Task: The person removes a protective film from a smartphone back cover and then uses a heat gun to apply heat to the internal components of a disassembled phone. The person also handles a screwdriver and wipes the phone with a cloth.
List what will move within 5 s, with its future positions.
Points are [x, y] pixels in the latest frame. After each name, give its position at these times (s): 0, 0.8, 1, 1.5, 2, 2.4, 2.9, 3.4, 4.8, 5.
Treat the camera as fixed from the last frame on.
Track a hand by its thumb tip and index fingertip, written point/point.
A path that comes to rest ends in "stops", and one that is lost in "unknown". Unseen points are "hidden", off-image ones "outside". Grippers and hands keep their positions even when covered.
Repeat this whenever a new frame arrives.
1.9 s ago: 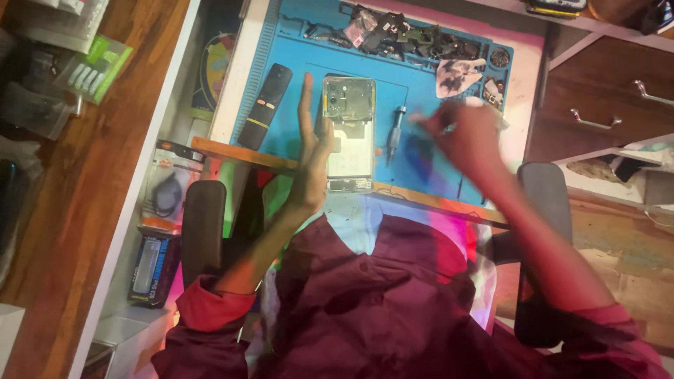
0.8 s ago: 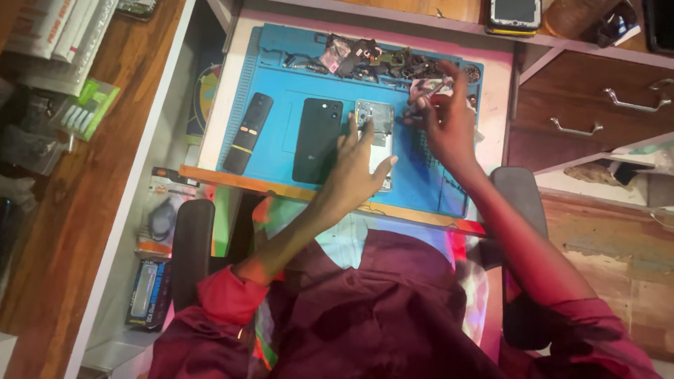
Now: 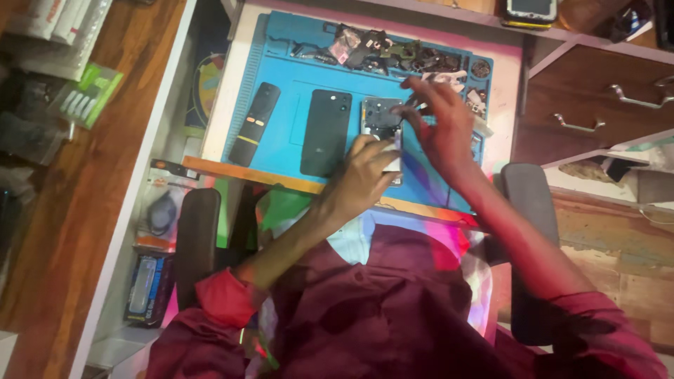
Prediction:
left hand: [398, 177]/[399, 153] [396, 193]/[406, 182] [396, 202]/[409, 189] [320, 171]/[327, 167] [313, 160]/[321, 162] [320, 160]/[328, 159] [482, 174]/[483, 160] [558, 140]/[579, 122] [372, 135]/[375, 123] [370, 136]/[375, 125]
right hand: [398, 110]/[404, 85] [430, 107]/[410, 68] [425, 101]/[410, 68] [413, 103]/[412, 64] [415, 105]/[409, 65] [416, 106]/[409, 63] [408, 104]/[414, 67] [425, 106]/[406, 71] [420, 101]/[424, 59] [418, 102]/[417, 63]

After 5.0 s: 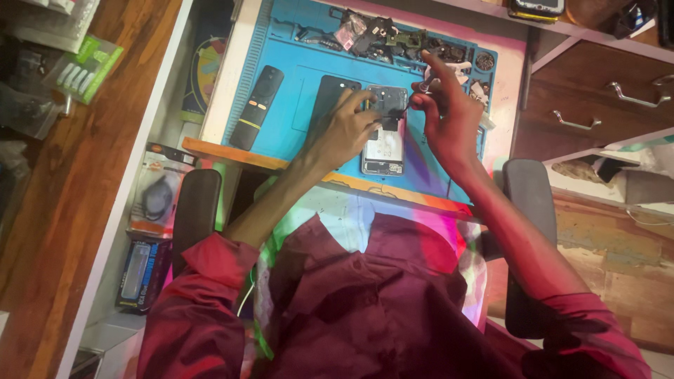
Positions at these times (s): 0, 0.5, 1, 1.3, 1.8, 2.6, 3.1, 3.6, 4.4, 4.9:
small precision screwdriver: [421, 89] [420, 90] [419, 93] [423, 86] [432, 80] [422, 78] [424, 73] [434, 68] [426, 72] [417, 79]
left hand: [376, 128]/[381, 116] [376, 127]/[379, 115] [377, 128]/[379, 114] [377, 127]/[378, 114] [371, 119]/[366, 115] [343, 118]/[332, 111] [342, 116]/[333, 110] stops
right hand: [426, 95]/[429, 54] [423, 96]/[426, 57] [434, 98]/[422, 60] [429, 95]/[431, 52] [427, 86]/[450, 40] [410, 85]/[424, 49] [423, 75]/[432, 38] [430, 73]/[444, 33] [428, 77]/[432, 38] [424, 81]/[419, 49]

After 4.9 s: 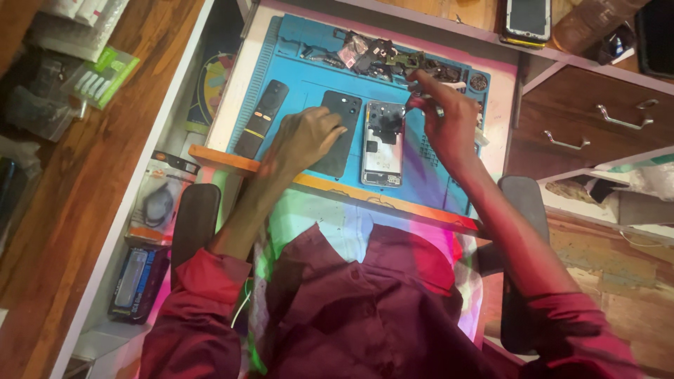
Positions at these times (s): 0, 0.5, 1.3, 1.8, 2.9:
right hand: [421, 102]/[415, 72] [437, 101]/[421, 69] [416, 100]/[415, 68] [427, 96]/[420, 70] [438, 105]/[424, 68]

